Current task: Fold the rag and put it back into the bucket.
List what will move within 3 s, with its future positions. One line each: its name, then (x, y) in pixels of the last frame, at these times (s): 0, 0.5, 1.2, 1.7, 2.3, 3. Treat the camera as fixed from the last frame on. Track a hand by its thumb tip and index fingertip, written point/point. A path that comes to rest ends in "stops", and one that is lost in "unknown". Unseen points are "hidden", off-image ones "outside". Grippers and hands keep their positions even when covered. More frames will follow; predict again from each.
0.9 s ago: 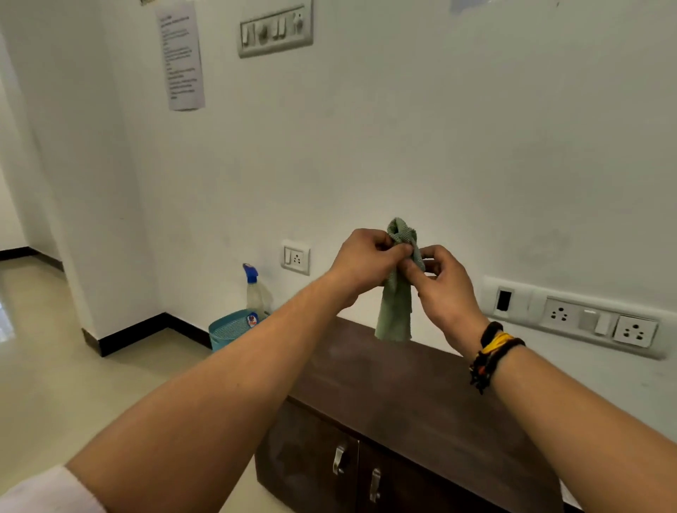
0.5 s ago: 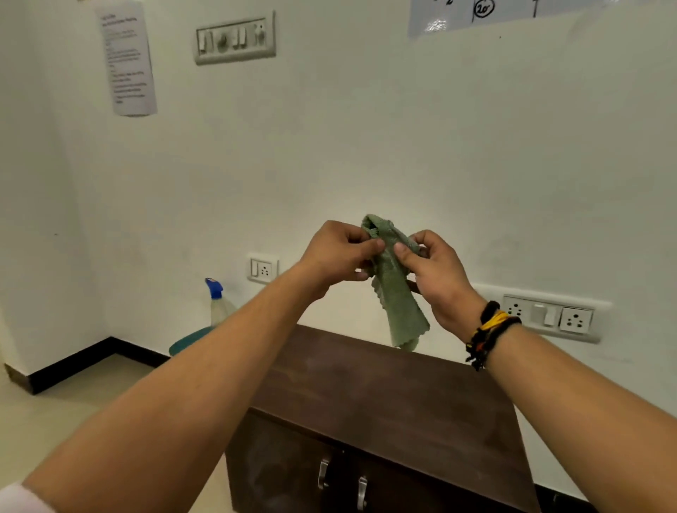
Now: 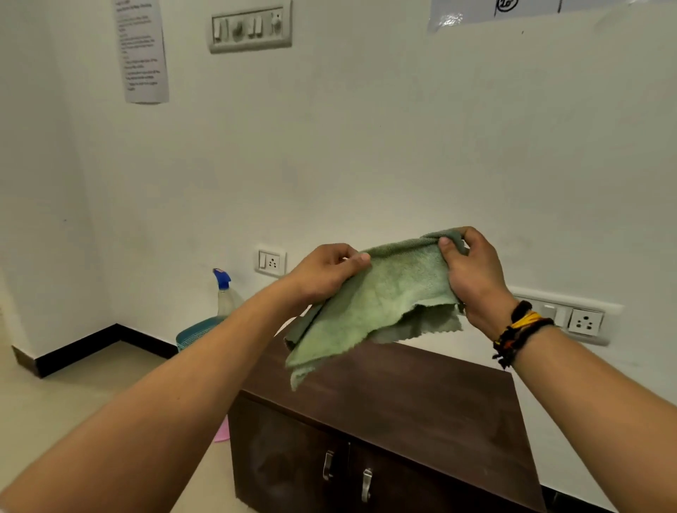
light green rag: (383, 293) (381, 328) (383, 303) (358, 315) (296, 300) (214, 288)
left hand: (367, 260)/(363, 272) (381, 299)/(378, 304) (359, 257)/(372, 255) (318, 242)/(335, 261) (280, 276)/(282, 275) (208, 279)/(207, 284)
right hand: (442, 235)/(438, 239) (430, 275)/(414, 287) (395, 288)/(392, 294) (366, 292)/(368, 293) (300, 279)/(304, 279) (292, 296)/(295, 292)

